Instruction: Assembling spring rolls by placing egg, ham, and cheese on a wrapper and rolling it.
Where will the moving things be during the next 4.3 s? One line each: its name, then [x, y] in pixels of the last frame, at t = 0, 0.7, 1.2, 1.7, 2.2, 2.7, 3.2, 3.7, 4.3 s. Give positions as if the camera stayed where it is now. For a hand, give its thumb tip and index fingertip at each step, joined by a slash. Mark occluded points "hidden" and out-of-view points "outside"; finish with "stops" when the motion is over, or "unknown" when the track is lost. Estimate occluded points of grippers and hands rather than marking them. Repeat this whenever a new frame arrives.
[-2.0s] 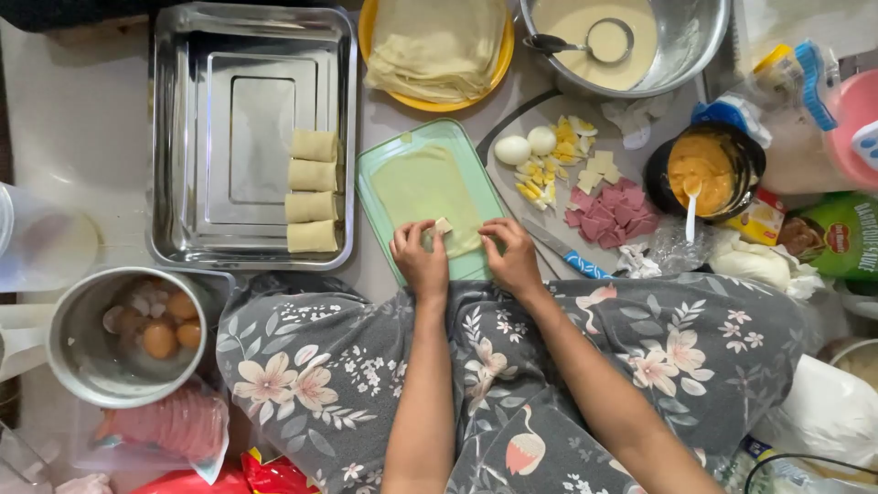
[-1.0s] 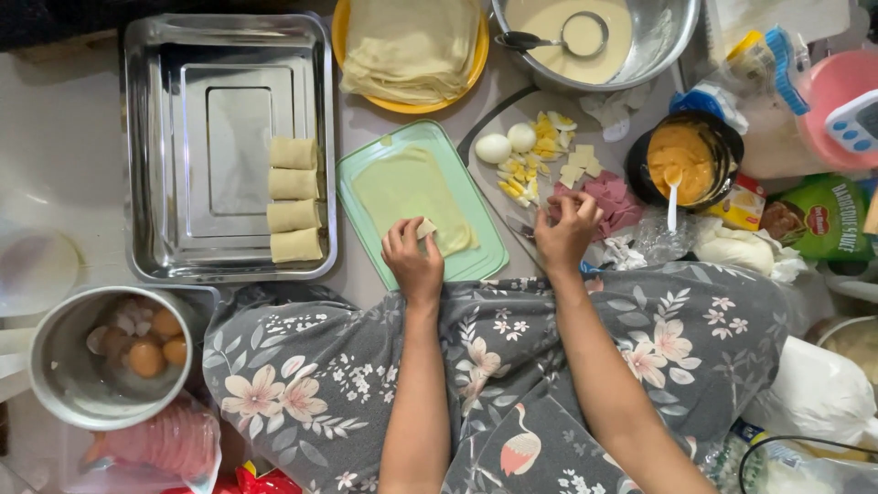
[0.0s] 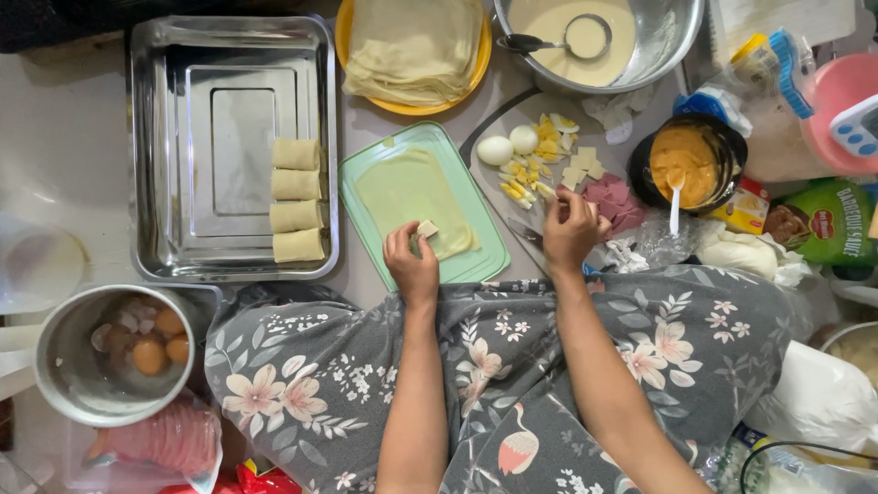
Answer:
boiled egg wedge: [546, 191] [434, 216] stops
left hand: [421, 239]/[418, 225] [426, 247]/[413, 224] [425, 246]/[415, 223] [424, 246]/[414, 223] [424, 245]/[412, 221] [422, 245]/[409, 222] [417, 246]/[410, 222] [472, 249]/[485, 231] [463, 245]/[473, 227]
right hand: [551, 203]/[555, 197] [447, 224]/[445, 218] [440, 226]/[440, 214] [447, 227]/[439, 215] [454, 226]/[435, 205] [451, 226]/[431, 212] [482, 208]/[475, 197] [542, 191]/[552, 189] [538, 190]/[545, 188]

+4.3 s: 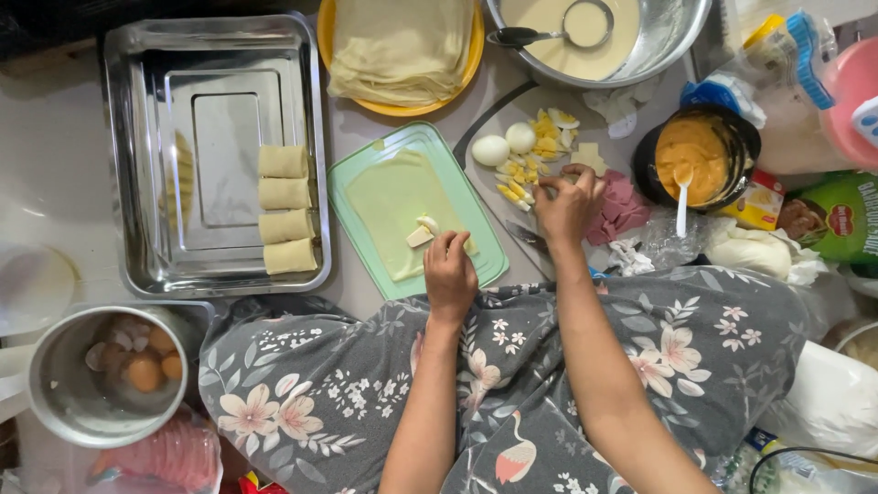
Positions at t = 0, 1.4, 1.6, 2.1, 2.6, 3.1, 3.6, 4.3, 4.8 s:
white plastic spoon: [683, 202] [683, 202] [683, 202] [683, 202] [683, 202] [683, 202] [683, 202] [718, 175] [697, 180]
left hand: [458, 252]/[467, 234] [408, 253]/[395, 227] [410, 256]/[397, 227] [403, 258]/[392, 231] [402, 270]/[389, 249] [502, 290]/[510, 272] [627, 283]/[619, 263] [646, 276]/[635, 249] [644, 275]/[633, 249]
right hand: [536, 190]/[543, 188] [458, 232]/[439, 221] [457, 233]/[436, 222] [450, 241]/[441, 233] [453, 257]/[454, 251] [564, 249]/[593, 225] [645, 224]/[715, 208] [727, 196]/[736, 184] [711, 192]/[713, 181]

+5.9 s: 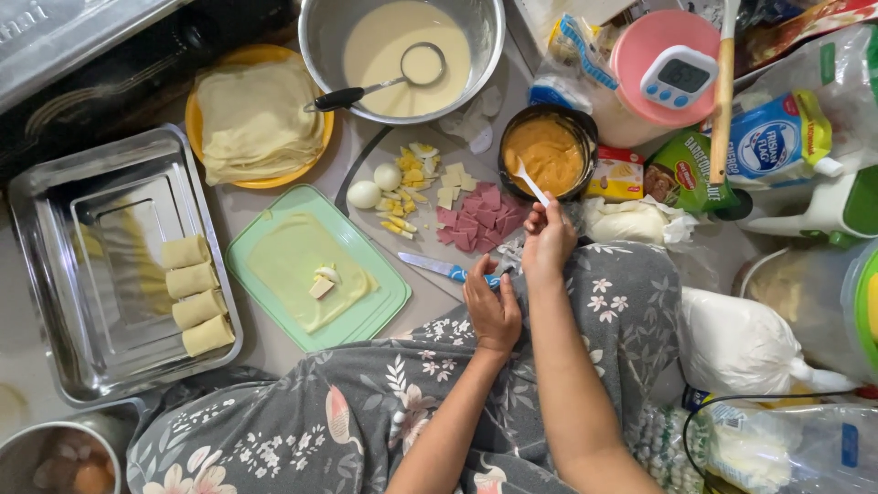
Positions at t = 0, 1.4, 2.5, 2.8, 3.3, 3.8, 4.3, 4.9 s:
white plastic spoon: [531, 184] [341, 282] [326, 298] [328, 296] [331, 291] [321, 301] [342, 283] [428, 219]
left hand: [504, 277]/[487, 256] [307, 340]/[263, 340] [308, 335]/[271, 330] [307, 336]/[271, 330] [308, 337]/[271, 329] [306, 337]/[270, 328] [308, 337]/[272, 329] [327, 335]/[298, 317]
right hand: [553, 201]/[546, 193] [367, 281]/[362, 275] [348, 300]/[338, 296] [352, 300]/[342, 295] [354, 297]/[345, 292] [343, 305]/[333, 301] [371, 285]/[363, 279] [458, 233]/[452, 236]

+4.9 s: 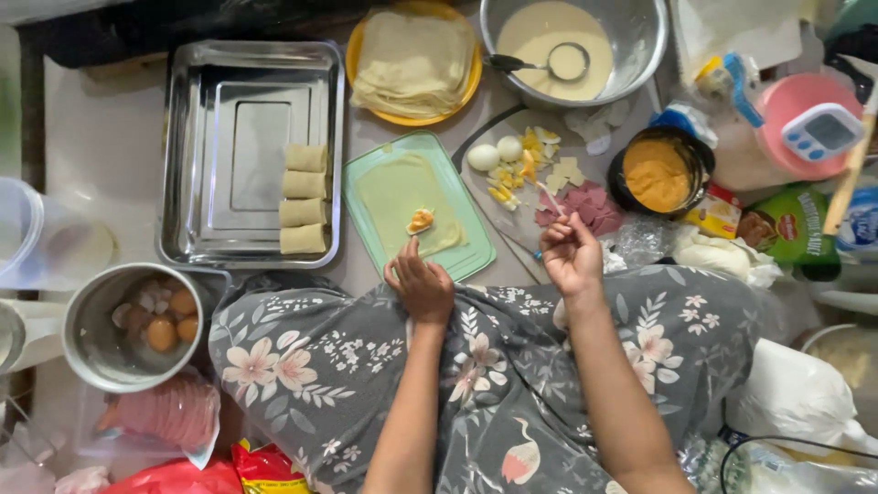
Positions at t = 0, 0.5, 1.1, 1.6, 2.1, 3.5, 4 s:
white plastic spoon: [547, 193] [668, 193] [668, 193] [658, 175] [657, 190] [440, 233] [414, 237]
left hand: [428, 266]/[416, 239] [613, 291]/[608, 265] [619, 289]/[614, 262] [617, 289]/[614, 260] [615, 288]/[611, 259] [414, 268]/[384, 259] [409, 261]/[381, 250]
right hand: [573, 213]/[565, 214] [704, 210]/[686, 211] [682, 207]/[680, 200] [659, 183]/[661, 173] [668, 192]/[663, 188] [463, 243]/[457, 235] [438, 254]/[428, 245]

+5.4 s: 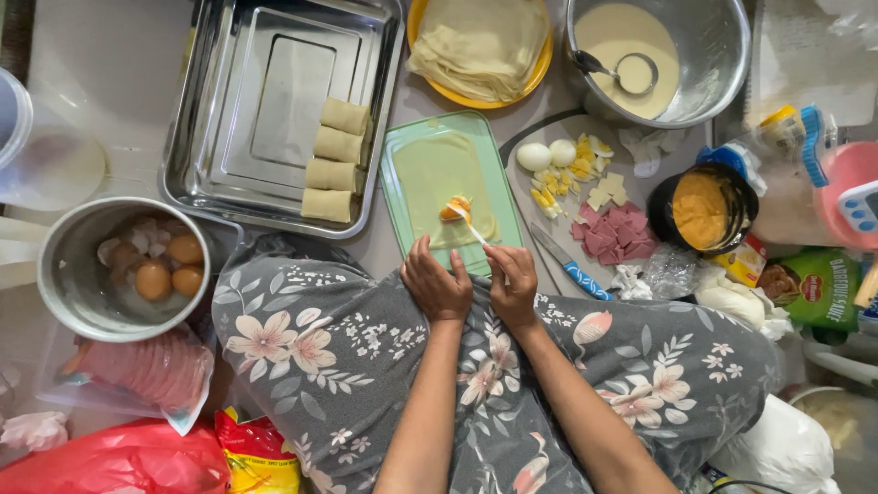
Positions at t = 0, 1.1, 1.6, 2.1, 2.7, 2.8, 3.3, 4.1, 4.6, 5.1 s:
white plastic spoon: [471, 228] [467, 228] [467, 229] [472, 228] [477, 228] [478, 229] [514, 226] [669, 235] [687, 231] [687, 231]
left hand: [454, 252]/[428, 236] [454, 253]/[427, 237] [455, 253]/[428, 237] [454, 253]/[428, 237] [455, 253]/[429, 237] [455, 253]/[429, 237] [456, 254]/[430, 236] [612, 310]/[598, 276] [598, 314]/[595, 288] [454, 256]/[456, 242]
right hand: [491, 256]/[484, 245] [487, 257]/[480, 245] [487, 257]/[480, 247] [491, 256]/[485, 247] [495, 255]/[489, 246] [496, 256]/[490, 246] [548, 245]/[539, 239] [695, 271]/[696, 260] [642, 258]/[694, 262] [518, 263]/[521, 256]

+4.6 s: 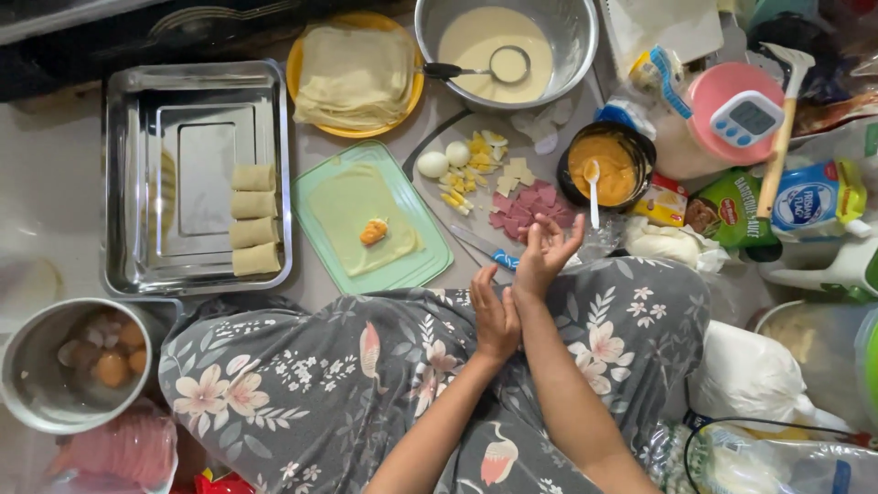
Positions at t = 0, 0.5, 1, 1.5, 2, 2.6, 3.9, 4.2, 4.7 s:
thin spring roll wrapper: [361, 218] [361, 218] [360, 214] [354, 208] [349, 207] [350, 204] [348, 209] [349, 208] [341, 204]
left hand: [505, 290]/[494, 266] [371, 272]/[367, 260] [366, 278]/[360, 271] [368, 267]/[356, 260] [362, 250]/[349, 245] [363, 246]/[347, 242] [356, 274]/[344, 265] [351, 259]/[341, 257] [331, 248]/[334, 245]
right hand: [538, 227]/[583, 217] [432, 262]/[431, 255] [410, 256]/[410, 245] [400, 232]/[399, 232] [399, 235]/[398, 233] [375, 234]/[381, 225] [401, 253]/[397, 234] [404, 238]/[400, 234] [395, 216]/[388, 215]

